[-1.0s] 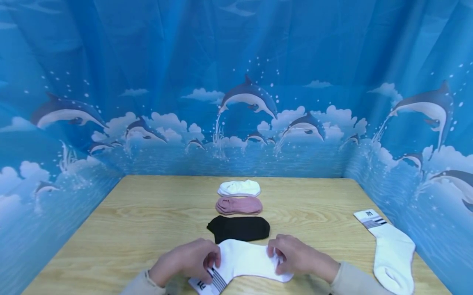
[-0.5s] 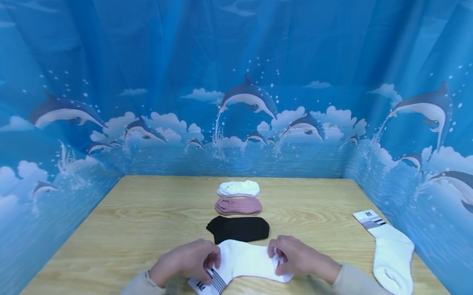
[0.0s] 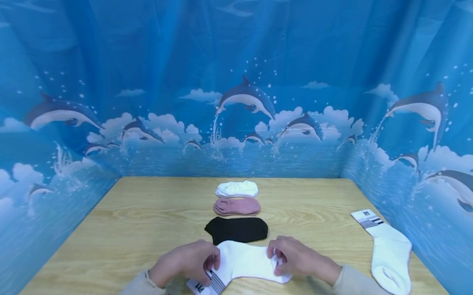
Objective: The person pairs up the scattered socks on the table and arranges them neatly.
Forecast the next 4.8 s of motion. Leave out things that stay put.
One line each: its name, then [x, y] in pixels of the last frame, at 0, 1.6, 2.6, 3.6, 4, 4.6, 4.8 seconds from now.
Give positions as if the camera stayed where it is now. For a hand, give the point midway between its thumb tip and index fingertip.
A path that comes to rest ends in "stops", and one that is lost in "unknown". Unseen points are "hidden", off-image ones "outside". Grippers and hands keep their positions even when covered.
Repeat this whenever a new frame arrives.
white crew sock with black stripes: [389, 247] [387, 244] [336, 240] [336, 239] [337, 236] [332, 228] [328, 226]
left hand: [210, 278] [271, 225] [294, 219] [295, 227] [296, 224] [287, 219] [283, 218]
right hand: [272, 267] [375, 271] [364, 257] [372, 258] [374, 249] [371, 238] [365, 235]

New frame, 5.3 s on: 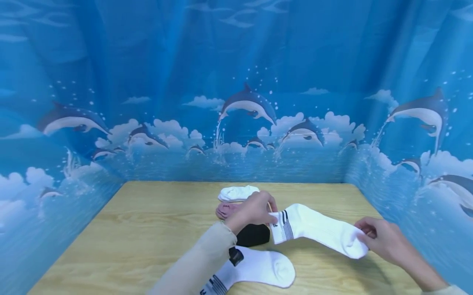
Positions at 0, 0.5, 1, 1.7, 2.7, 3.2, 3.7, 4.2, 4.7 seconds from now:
white crew sock with black stripes: [318, 227] [306, 224] [291, 226] [270, 231] [247, 254] [244, 261] stops
left hand: [276, 220] [264, 220] [249, 225] [228, 233] [202, 265] [199, 273] [198, 277] stops
right hand: [356, 232] [344, 229] [328, 229] [309, 232] [287, 249] [284, 255] [283, 256] stops

